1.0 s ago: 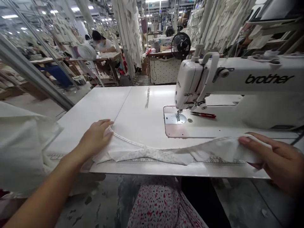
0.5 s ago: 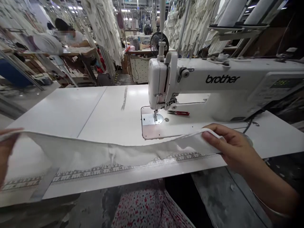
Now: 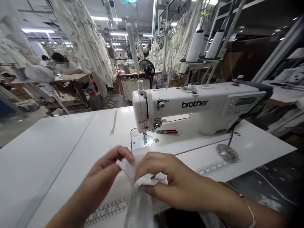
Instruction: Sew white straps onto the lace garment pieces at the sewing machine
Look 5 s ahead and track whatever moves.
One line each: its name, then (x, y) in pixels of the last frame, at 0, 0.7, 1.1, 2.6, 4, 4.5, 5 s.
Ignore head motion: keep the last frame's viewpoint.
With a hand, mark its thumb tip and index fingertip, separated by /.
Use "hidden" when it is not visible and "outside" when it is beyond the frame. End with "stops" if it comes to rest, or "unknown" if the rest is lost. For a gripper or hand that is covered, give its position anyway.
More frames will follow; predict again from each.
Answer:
white lace garment piece: (140, 199) (143, 205) (143, 221) (98, 166) (106, 164) (105, 159) (132, 159)
left hand: (128, 160)/(129, 160) (136, 179)/(137, 176) (130, 185)/(135, 178) (132, 163)/(132, 154) (138, 163)/(131, 166) (141, 152)/(140, 155) (139, 156)/(137, 159)
right hand: (138, 190)/(132, 190) (132, 193)/(128, 166) (139, 191)/(131, 170) (142, 182)/(137, 179) (143, 158)/(142, 158) (143, 150)/(139, 144) (147, 154)/(139, 140)

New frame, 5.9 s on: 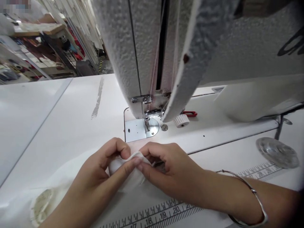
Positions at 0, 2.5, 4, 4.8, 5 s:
white lace garment piece: (71, 174) (105, 135) (85, 149) (90, 149) (89, 148)
right hand: (138, 166)/(142, 172) (159, 140)/(158, 140) (158, 144)/(159, 149) stops

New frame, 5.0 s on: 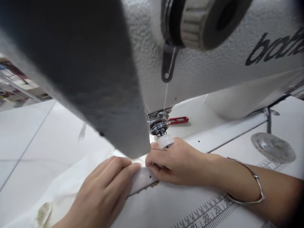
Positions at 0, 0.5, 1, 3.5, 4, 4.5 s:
left hand: (130, 174)/(140, 167) (133, 172)/(141, 171) (140, 166)/(140, 169) (129, 158)/(133, 153) (134, 152)/(133, 156) (137, 147)/(136, 146)
right hand: (154, 162)/(154, 167) (154, 163)/(156, 169) (155, 164)/(152, 165) (150, 145)/(151, 149) (147, 144)/(145, 147) (148, 143)/(149, 146)

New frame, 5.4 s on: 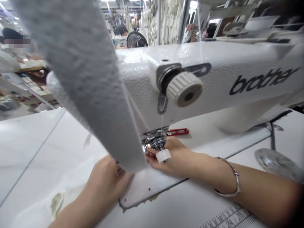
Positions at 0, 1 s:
left hand: (134, 161)/(132, 168) (133, 159)/(135, 162)

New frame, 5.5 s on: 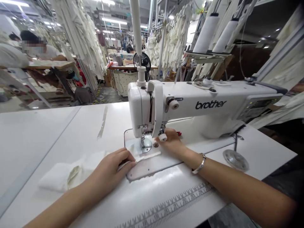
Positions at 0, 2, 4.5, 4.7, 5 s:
white lace garment piece: (88, 167) outside hidden (148, 194) (148, 197)
red thread snips: (179, 134) (179, 134) (170, 179) (168, 176) (165, 174)
right hand: (156, 134)/(159, 138) (149, 201)/(143, 201) (164, 173)/(157, 206) (164, 174)/(157, 205) (159, 174)/(159, 203)

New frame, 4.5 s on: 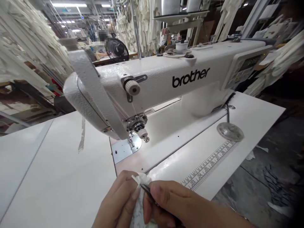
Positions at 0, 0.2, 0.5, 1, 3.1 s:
white lace garment piece: hidden (140, 208) (140, 210) (142, 216) hidden
red thread snips: (153, 195) (150, 190) (146, 189) (141, 191) hidden
right hand: (151, 181)/(150, 221) (151, 181)/(150, 219) (145, 184)/(151, 217) (139, 199)/(153, 213) unknown

